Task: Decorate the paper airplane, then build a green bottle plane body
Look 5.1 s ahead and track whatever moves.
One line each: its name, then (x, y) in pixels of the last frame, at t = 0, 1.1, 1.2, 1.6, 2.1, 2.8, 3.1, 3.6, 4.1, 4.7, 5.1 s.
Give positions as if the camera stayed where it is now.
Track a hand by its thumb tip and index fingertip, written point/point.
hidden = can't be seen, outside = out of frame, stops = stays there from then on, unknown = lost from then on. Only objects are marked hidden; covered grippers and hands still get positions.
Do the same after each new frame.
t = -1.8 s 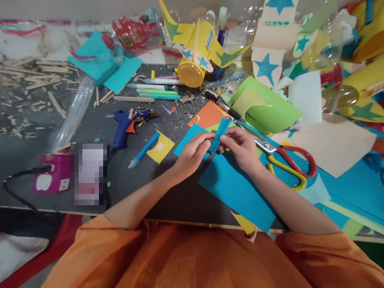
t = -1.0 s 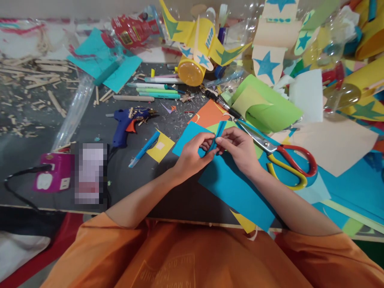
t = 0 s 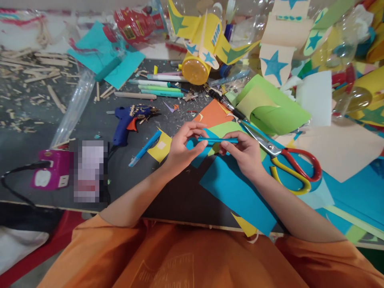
thin rolled blue paper tube: (217, 140) (219, 141) (218, 142) (216, 144) (214, 144) (213, 145) (213, 145) (211, 144) (214, 144) (215, 148) (206, 141)
left hand: (208, 141)/(205, 129) (210, 142)/(201, 132) (213, 145)/(208, 133) (214, 146)/(211, 147) (213, 145)/(212, 146) (213, 147)/(212, 148) (212, 147)/(212, 148) (212, 145)/(210, 146) (212, 148)/(214, 147) (215, 147)/(211, 149) (212, 143)/(203, 141)
right hand: (221, 142)/(224, 142) (223, 140)/(224, 143) (221, 142)/(223, 144) (219, 144)/(221, 146) (217, 146)/(219, 144) (216, 148)/(215, 145) (217, 147)/(219, 147) (221, 144)/(225, 139) (220, 144)/(220, 144) (224, 147)/(220, 138) (217, 151)/(219, 140)

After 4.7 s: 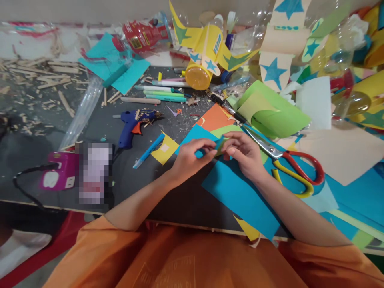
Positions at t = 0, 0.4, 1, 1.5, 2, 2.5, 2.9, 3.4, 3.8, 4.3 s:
thin rolled blue paper tube: (217, 150) (209, 143) (219, 158) (185, 121) (183, 124) stops
small blue paper rectangle: (197, 136) (197, 136) (197, 136) (197, 136) (201, 150) (203, 156) (204, 149) (208, 158) (208, 159) (211, 161)
thin rolling stick: hidden hidden hidden hidden hidden hidden (230, 138) (233, 139) (228, 140) (222, 141)
left hand: (217, 149)/(213, 151) (214, 145)/(205, 143) (220, 162)/(210, 157) (181, 121)/(181, 120) (200, 143)/(208, 130) (200, 140)/(202, 142) (199, 132)/(193, 133) (205, 140)/(201, 136) (204, 139)/(201, 137) (209, 143)/(204, 140)
right hand: (225, 149)/(222, 141) (219, 153)/(221, 142) (241, 163)/(232, 159) (235, 135)/(236, 147) (235, 139)/(234, 141) (240, 136)/(238, 145) (238, 136)/(231, 136) (250, 133)/(237, 148) (250, 132)/(235, 150) (222, 150)/(223, 139)

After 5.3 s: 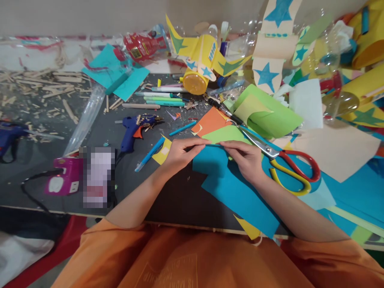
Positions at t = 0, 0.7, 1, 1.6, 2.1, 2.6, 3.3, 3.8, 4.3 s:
left hand: (205, 146)/(212, 146) (205, 146)/(210, 141) (210, 145)/(209, 146) (210, 146)/(210, 149) (214, 151)/(215, 151) (210, 149)/(212, 145) (213, 150)/(212, 151) (210, 144)/(208, 146) (210, 148)/(213, 148)
right hand: (224, 147)/(219, 147) (219, 147)/(214, 146) (220, 147)/(217, 146) (218, 150)/(217, 149) (216, 152)/(214, 151) (220, 148)/(217, 147) (216, 151)/(216, 151) (221, 144)/(221, 146) (218, 150)/(218, 149)

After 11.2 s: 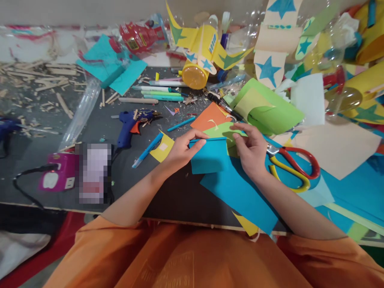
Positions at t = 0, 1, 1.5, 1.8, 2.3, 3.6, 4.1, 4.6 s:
left hand: (205, 140)/(208, 141) (211, 145)/(212, 147) (210, 146)/(213, 146) (212, 146)/(212, 147) (210, 145)/(212, 146) (213, 148)/(213, 146) (211, 146)/(209, 144) (211, 142)/(210, 147)
right hand: (233, 132)/(232, 128) (214, 147)/(215, 153) (216, 145)/(215, 147) (216, 146)/(214, 148) (217, 146)/(216, 147) (216, 147)/(216, 148) (216, 147)/(214, 146) (217, 147)/(212, 144)

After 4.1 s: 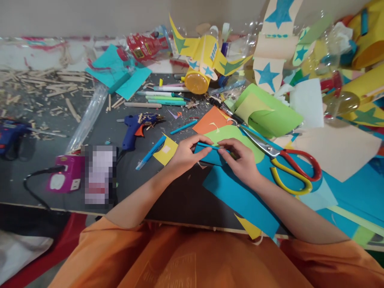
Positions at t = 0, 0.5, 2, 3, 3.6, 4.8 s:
small blue paper rectangle: (211, 154) (212, 156) (209, 149) (210, 152) (220, 143) (233, 131)
blue hot glue gun with orange trigger: (135, 125) (135, 125) (135, 125) (135, 125) (135, 125) (174, 130)
thin rolling stick: hidden hidden hidden (212, 169) (216, 161) hidden
left hand: (213, 148)/(211, 146) (213, 144)/(212, 149) (219, 153)/(208, 145) (218, 154)/(215, 149) (170, 119)/(171, 128) (176, 142)/(167, 130)
right hand: (218, 149)/(216, 147) (218, 149)/(214, 146) (217, 154)/(216, 150) (210, 159)/(213, 159) (221, 146)/(225, 148) (234, 134)/(237, 138)

